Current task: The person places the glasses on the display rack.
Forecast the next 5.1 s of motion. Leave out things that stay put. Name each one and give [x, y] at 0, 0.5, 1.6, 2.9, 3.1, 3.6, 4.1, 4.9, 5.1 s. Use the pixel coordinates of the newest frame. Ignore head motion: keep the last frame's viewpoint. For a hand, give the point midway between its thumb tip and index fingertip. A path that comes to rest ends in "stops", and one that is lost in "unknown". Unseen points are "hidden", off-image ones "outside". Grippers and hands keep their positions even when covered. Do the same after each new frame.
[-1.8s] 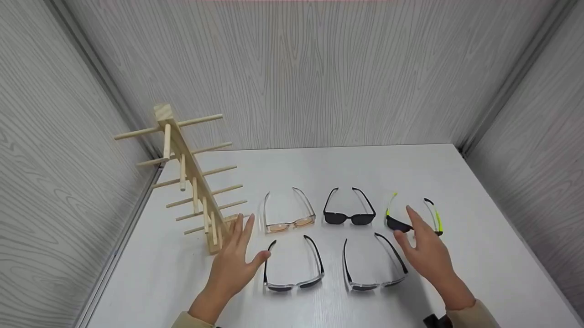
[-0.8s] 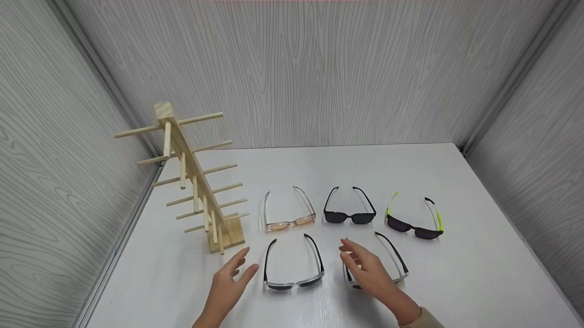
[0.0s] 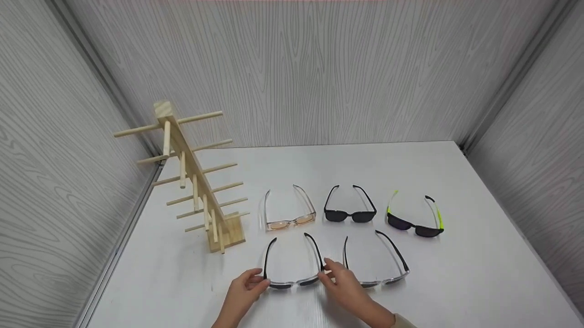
clear-framed sunglasses with black arms: [296, 283] [295, 283] [286, 271] [255, 269] [250, 270] [235, 268] [228, 262] [222, 248] [220, 246]
left hand: [264, 270] [266, 272] [253, 262] [221, 263] [215, 264] [199, 262] [193, 256] [187, 241] [185, 239]
right hand: [316, 262] [313, 264] [305, 249] [276, 242] [270, 244] [257, 244] [250, 238] [244, 226] [242, 225]

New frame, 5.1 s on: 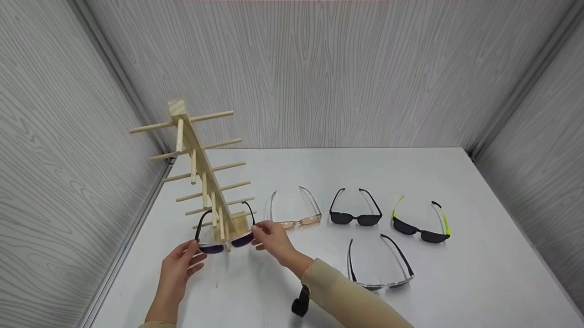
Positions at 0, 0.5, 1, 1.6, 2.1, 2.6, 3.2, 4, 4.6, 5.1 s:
left hand: [193, 235] [196, 236] [197, 237] [195, 238] [195, 244] [203, 252] [225, 254] [245, 251] [259, 249] [270, 249]
right hand: [249, 223] [249, 224] [250, 227] [253, 227] [262, 227] [270, 230] [286, 234] [306, 231] [332, 229] [352, 226]

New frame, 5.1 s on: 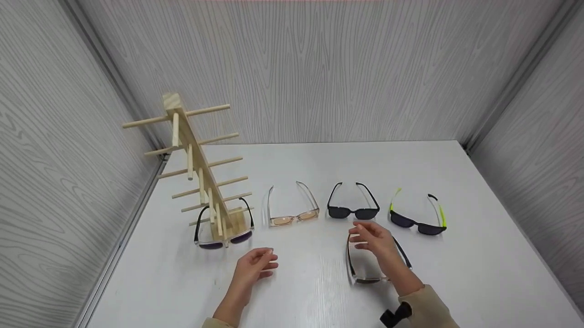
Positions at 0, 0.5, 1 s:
left hand: [268, 245] [279, 247] [295, 244]
right hand: [351, 220] [379, 219] [398, 222]

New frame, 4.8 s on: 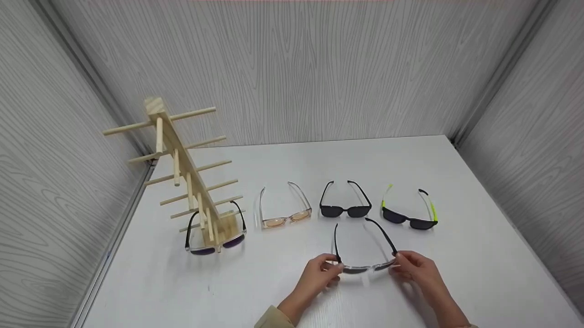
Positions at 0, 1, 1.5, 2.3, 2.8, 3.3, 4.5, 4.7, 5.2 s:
clear-framed sunglasses with black arms: [370, 267] [355, 260] [345, 258] [331, 256] [322, 251] [311, 248] [287, 241] [280, 241] [268, 242]
left hand: [338, 257] [321, 250] [312, 247] [298, 246] [288, 242] [278, 240] [250, 238] [242, 237] [228, 239]
right hand: [390, 249] [375, 243] [365, 240] [351, 237] [342, 232] [333, 228] [307, 218] [302, 218] [288, 220]

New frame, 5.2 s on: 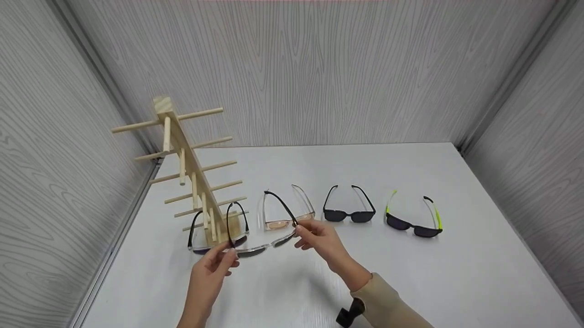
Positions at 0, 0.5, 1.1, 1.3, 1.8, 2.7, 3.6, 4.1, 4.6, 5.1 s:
clear-framed sunglasses with black arms: [270, 244] [254, 245] [241, 244] [236, 244] [223, 243] [217, 238] stops
left hand: [231, 240] [214, 242] [200, 241] [195, 240] [185, 236] [179, 231] [178, 230] [180, 229] [178, 232] [180, 239]
right hand: [291, 223] [277, 222] [264, 222] [260, 222] [251, 218] [243, 219] [241, 220] [241, 219] [245, 221] [255, 224]

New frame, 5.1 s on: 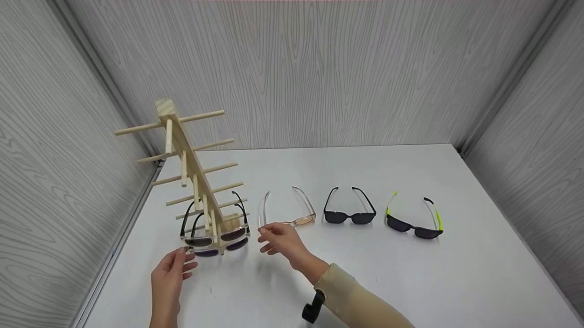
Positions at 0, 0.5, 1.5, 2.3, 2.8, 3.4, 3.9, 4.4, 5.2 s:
left hand: [181, 241] [194, 251] [225, 255] [243, 255] [252, 253] [262, 247] [272, 241] [271, 233] [268, 228]
right hand: [256, 226] [266, 233] [288, 236] [305, 237] [316, 234] [326, 228] [322, 224] [316, 220] [312, 214]

